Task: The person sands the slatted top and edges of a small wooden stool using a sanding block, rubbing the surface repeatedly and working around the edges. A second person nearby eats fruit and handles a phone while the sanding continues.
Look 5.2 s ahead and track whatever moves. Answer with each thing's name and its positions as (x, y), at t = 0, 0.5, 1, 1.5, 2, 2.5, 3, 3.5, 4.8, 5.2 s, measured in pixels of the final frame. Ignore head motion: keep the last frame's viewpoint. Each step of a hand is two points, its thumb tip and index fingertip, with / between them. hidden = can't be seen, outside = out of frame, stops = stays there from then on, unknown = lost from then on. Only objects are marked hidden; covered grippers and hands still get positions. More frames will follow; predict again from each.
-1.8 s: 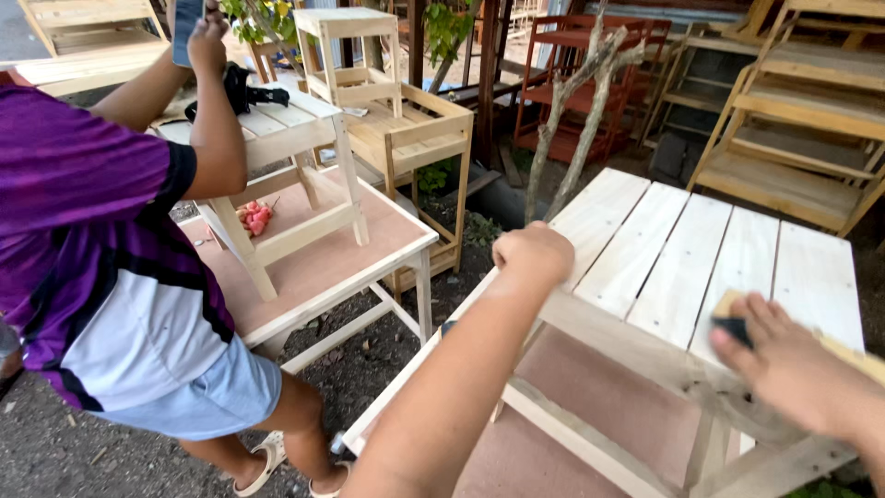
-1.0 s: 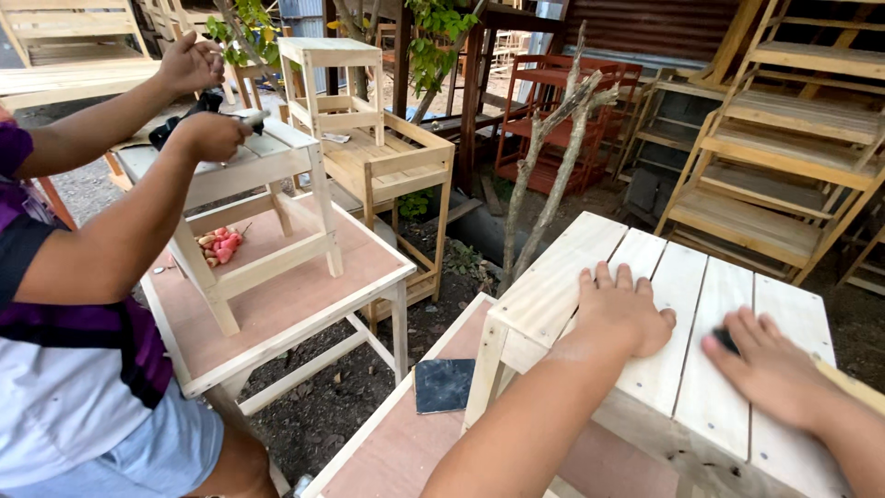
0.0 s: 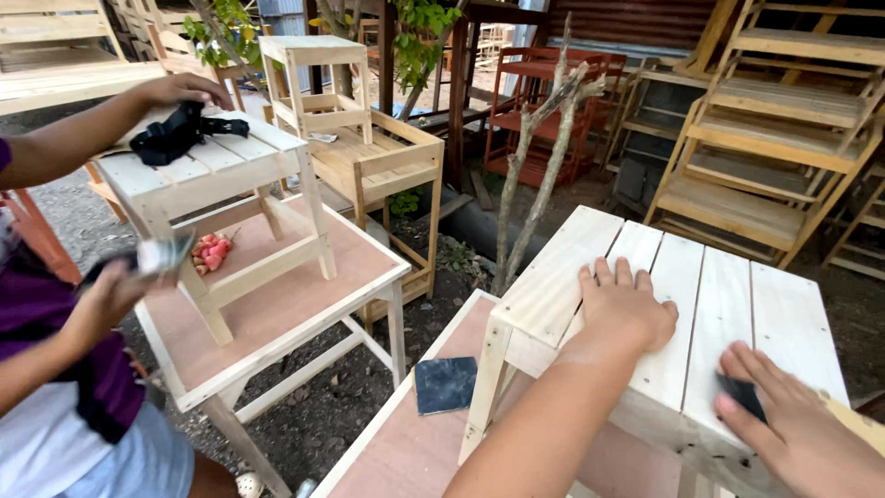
small slatted wooden stool: (668, 357) (661, 355) (652, 366) (647, 369) (643, 370) (636, 367) (656, 359) (656, 359) (661, 362) (663, 365)
tan-backed sandpaper sheet: (788, 408) (782, 369) (784, 350) (800, 352) (794, 402) (781, 386) (768, 289) (761, 282) (819, 441) (773, 430)
left hand: (672, 299)/(641, 260) (667, 291)/(638, 254) (659, 295)/(631, 261) (662, 302)/(633, 266) (659, 306)/(634, 270) (655, 305)/(633, 270) (678, 316)/(649, 276) (680, 309)/(654, 271) (652, 328)/(638, 289) (642, 323)/(636, 289)
right hand: (708, 395)/(726, 351) (689, 349)/(715, 307) (692, 323)/(718, 300) (701, 321)/(728, 293) (701, 375)/(711, 338) (725, 381)/(739, 348) (716, 281)/(749, 255) (718, 274)/(745, 253) (705, 424)/(733, 364) (661, 410)/(678, 341)

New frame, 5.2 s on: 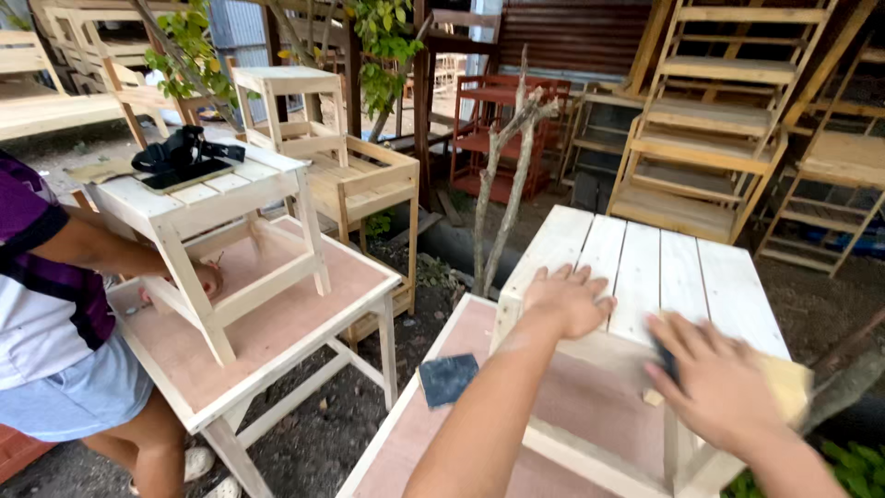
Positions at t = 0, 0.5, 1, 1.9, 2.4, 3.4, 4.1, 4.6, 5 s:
small slatted wooden stool: (640, 329) (646, 317) (649, 304) (653, 316) (664, 313) (647, 313) stops
tan-backed sandpaper sheet: (730, 371) (740, 366) (725, 347) (713, 351) (677, 330) (720, 354) (688, 341) (713, 352) (748, 366)
left hand: (621, 295)/(612, 270) (629, 292)/(615, 266) (618, 286)/(605, 261) (617, 278)/(602, 255) (626, 273)/(613, 250) (610, 278)/(599, 252) stops
right hand: (642, 368)/(649, 311) (658, 351)/(667, 309) (672, 352)/(677, 309) (666, 351)/(674, 310) (623, 333)/(627, 292) (676, 366)/(654, 324) (613, 347)/(619, 304) (650, 358)/(660, 312) (707, 389)/(717, 333)

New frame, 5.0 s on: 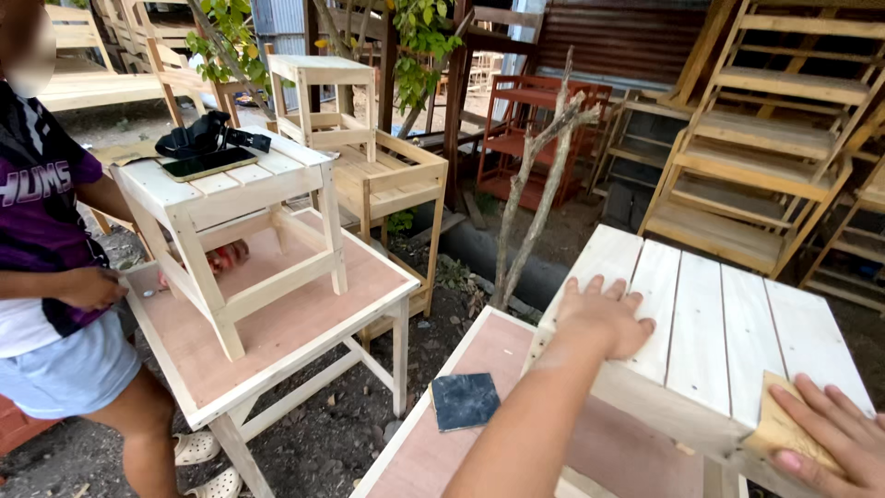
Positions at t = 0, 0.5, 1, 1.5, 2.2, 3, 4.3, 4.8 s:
small slatted wooden stool: (701, 360) (700, 362) (702, 362) (717, 362) (707, 362) (699, 371) (669, 380) (657, 376)
tan-backed sandpaper sheet: (809, 429) (798, 426) (776, 408) (732, 386) (803, 415) (786, 412) (757, 403) (880, 475)
left hand: (653, 319)/(640, 288) (653, 319)/(640, 289) (653, 319)/(640, 287) (674, 318)/(657, 285) (654, 320)/(640, 290) (633, 309)/(620, 289) (612, 305)/(602, 289) (608, 308)/(601, 283)
right hand: (757, 449)/(773, 385) (740, 441)/(740, 378) (725, 424)/(733, 371) (708, 411)/(699, 361) (741, 432)/(741, 379) (719, 425)/(697, 371) (701, 425)/(675, 371) (827, 484)/(774, 422)

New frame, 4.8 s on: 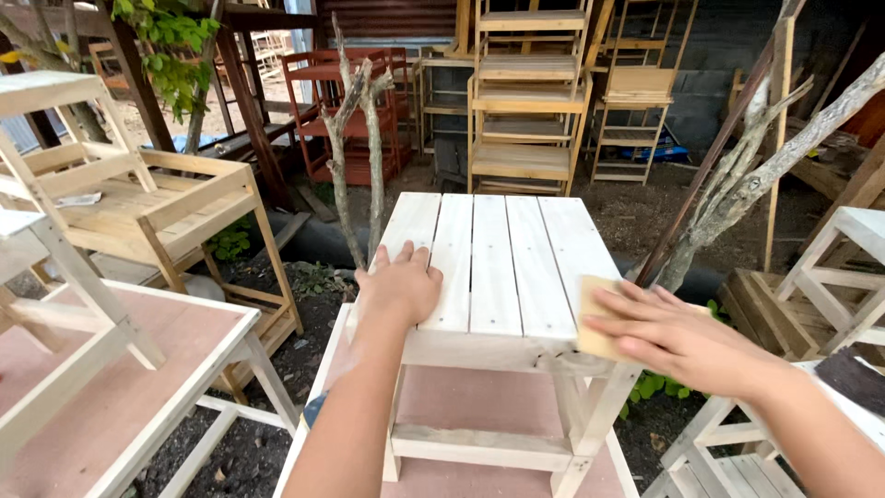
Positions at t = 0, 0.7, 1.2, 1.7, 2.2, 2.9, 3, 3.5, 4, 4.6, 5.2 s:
small slatted wooden stool: (491, 311) (490, 313) (490, 313) (488, 313) (510, 307) (507, 307) (502, 312) (491, 311) stops
tan-backed sandpaper sheet: (639, 321) (588, 312) (618, 319) (591, 314) (499, 304) (579, 306) (599, 314) (583, 310) (519, 312) (497, 313) (491, 311)
right hand: (612, 345)/(574, 312) (545, 337)/(517, 301) (590, 343)/(555, 301) (549, 344)/(523, 299) (476, 343)/(459, 303) (559, 345)/(533, 303) (576, 350)/(549, 305) (545, 349)/(515, 305) (473, 349)/(453, 313) (454, 341)/(438, 304) (444, 346)/(448, 288)

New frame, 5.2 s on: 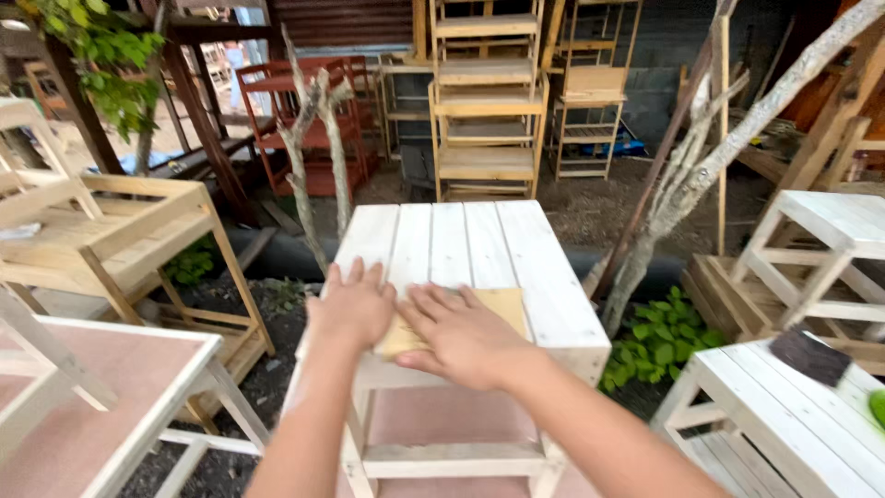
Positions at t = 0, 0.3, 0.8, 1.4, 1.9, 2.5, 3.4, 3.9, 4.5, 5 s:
small slatted wooden stool: (454, 325) (451, 323) (452, 322) (450, 323) (454, 323) (493, 319) (507, 330) (499, 326) (511, 319) (506, 310)
tan-backed sandpaper sheet: (454, 321) (566, 317) (468, 320) (443, 321) (499, 320) (542, 308) (498, 326) (480, 305) (483, 296) (472, 292)
left hand: (386, 286)/(376, 260) (386, 282)/(376, 258) (386, 284)/(374, 260) (383, 281)/(371, 261) (382, 282)/(366, 266) (418, 288)/(388, 267) (411, 286)/(395, 278) (416, 266)/(386, 269) (403, 274)/(372, 264) (389, 257)/(368, 245)
right hand: (407, 361)/(410, 300) (519, 351)/(512, 294) (423, 358)/(420, 303) (393, 358)/(395, 300) (447, 367)/(446, 303) (504, 346)/(484, 297) (454, 358)/(443, 313) (424, 316)/(419, 277) (425, 295)/(418, 264) (413, 309)/(418, 270)

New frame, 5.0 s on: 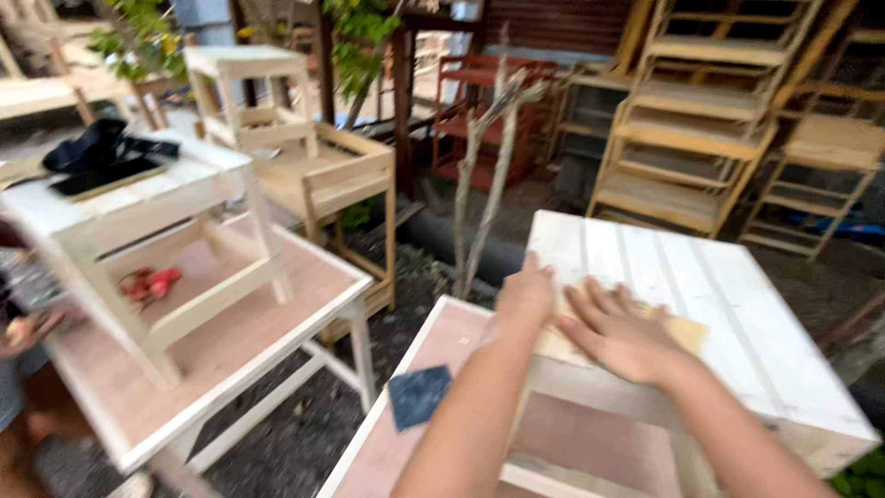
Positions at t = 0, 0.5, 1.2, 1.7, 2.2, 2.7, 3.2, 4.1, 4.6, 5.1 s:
small slatted wooden stool: (661, 362) (637, 363) (628, 365) (627, 362) (617, 367) (618, 367) (622, 364) (614, 369) stops
tan-backed sandpaper sheet: (629, 329) (630, 373) (640, 399) (635, 356) (601, 317) (598, 310) (598, 313) (602, 349) (595, 307) (594, 311)
left hand: (552, 263)/(531, 245) (543, 258)/(522, 236) (521, 274)/(494, 248) (515, 273)/(491, 250) (518, 298)/(502, 282) (517, 285)/(483, 266) stops
right hand: (561, 321)/(574, 285) (570, 364)/(571, 323) (568, 377)/(575, 334) (559, 336)/(570, 295) (532, 305)/(546, 272) (532, 296)/(545, 268) (531, 301)/(541, 270) (533, 347)/(546, 300) (525, 293)/(542, 261) (526, 306)/(536, 270)

